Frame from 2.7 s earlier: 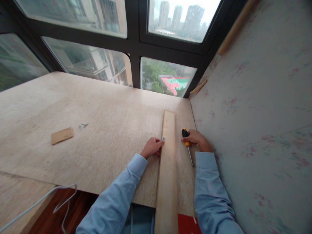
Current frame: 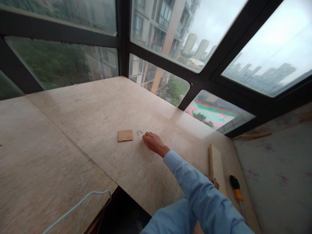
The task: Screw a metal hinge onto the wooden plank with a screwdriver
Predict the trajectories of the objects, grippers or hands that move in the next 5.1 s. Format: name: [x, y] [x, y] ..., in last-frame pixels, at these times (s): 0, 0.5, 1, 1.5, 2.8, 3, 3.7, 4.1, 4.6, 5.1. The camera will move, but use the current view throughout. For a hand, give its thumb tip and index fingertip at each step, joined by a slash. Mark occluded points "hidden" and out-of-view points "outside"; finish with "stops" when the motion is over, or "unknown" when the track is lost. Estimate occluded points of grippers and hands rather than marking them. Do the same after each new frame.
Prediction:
black and yellow screwdriver: [238, 194] [238, 194] [238, 194] [238, 194] [238, 194] [238, 194] [241, 193] [260, 191] [255, 184] [254, 183]
small metal screw: hidden [160, 152] [221, 183] [228, 181] [218, 179] [219, 178] [213, 176] stops
right hand: [145, 140]/[144, 141] [163, 155]/[158, 152] [224, 184]/[220, 176] [231, 184]/[227, 178] [220, 177]/[219, 179] [224, 178]/[222, 181] [236, 187]/[237, 190] [267, 194]/[259, 187] [256, 186]/[256, 181] [257, 184]/[256, 179]

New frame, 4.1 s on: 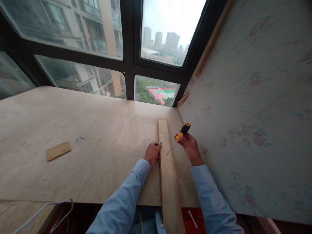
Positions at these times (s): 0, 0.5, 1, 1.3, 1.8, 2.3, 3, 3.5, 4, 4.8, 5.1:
black and yellow screwdriver: [179, 136] [174, 133] [173, 133] stops
right hand: [180, 136]/[180, 134] [173, 134]/[175, 131] [172, 133]/[174, 130] [173, 134]/[176, 130] [168, 130]/[172, 128] [166, 132]/[173, 126] [168, 130]/[175, 127] [168, 132]/[175, 127] [168, 132]/[174, 125] [168, 134]/[172, 130] [171, 134]/[173, 126]

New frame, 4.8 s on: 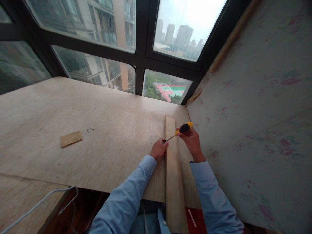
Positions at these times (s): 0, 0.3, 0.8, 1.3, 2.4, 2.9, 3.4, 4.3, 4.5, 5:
black and yellow screwdriver: [179, 132] [181, 132] [181, 132] [191, 131] [192, 152] [193, 153] [193, 150] stops
small wooden block: [71, 138] [71, 138] [71, 138] [71, 138] [71, 138] [71, 138] [71, 138] [61, 141] [66, 141] [63, 145]
left hand: [168, 143]/[167, 142] [168, 143]/[167, 142] [168, 143]/[167, 142] [168, 145]/[167, 142] [170, 146]/[168, 143] [169, 150]/[167, 146] [174, 153]/[172, 148] [86, 141]/[77, 130] [84, 141]/[63, 133] [81, 142]/[54, 136]
right hand: [177, 132]/[181, 128] [180, 132]/[183, 125] [177, 132]/[183, 124] [189, 127]/[192, 129] [189, 150]/[191, 150] [190, 155]/[194, 150] [188, 159]/[192, 150] [179, 161]/[183, 152] [175, 161]/[178, 153] [174, 163]/[177, 155]

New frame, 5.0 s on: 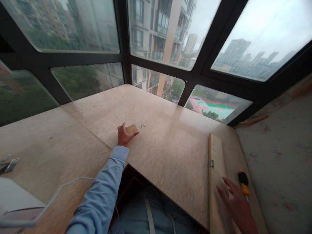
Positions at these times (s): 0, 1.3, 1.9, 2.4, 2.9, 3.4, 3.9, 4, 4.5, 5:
small wooden block: [131, 131] [208, 155] [204, 150] [202, 150] [204, 151] [207, 154] stops
left hand: [138, 132]/[125, 123] [207, 165]/[200, 145] [205, 162]/[199, 143] [203, 162]/[199, 143] [205, 162]/[200, 142] [208, 166]/[203, 145] stops
right hand: [218, 186]/[221, 179] [222, 178]/[220, 168] [207, 169]/[207, 160] [208, 168]/[205, 158] [210, 165]/[207, 156] [210, 164]/[207, 155] [209, 164]/[208, 153] [209, 165]/[209, 152] [206, 168]/[208, 149] [205, 172]/[204, 152]

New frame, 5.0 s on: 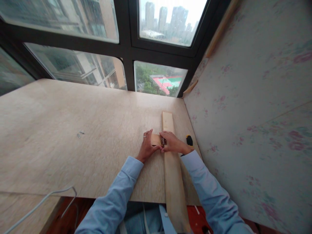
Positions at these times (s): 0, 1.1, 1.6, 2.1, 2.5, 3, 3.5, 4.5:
left hand: [163, 147]/[153, 129] [160, 138]/[154, 133] [161, 139]/[156, 135] stops
right hand: [162, 152]/[158, 134] [162, 147]/[159, 134] [162, 144]/[162, 133] stops

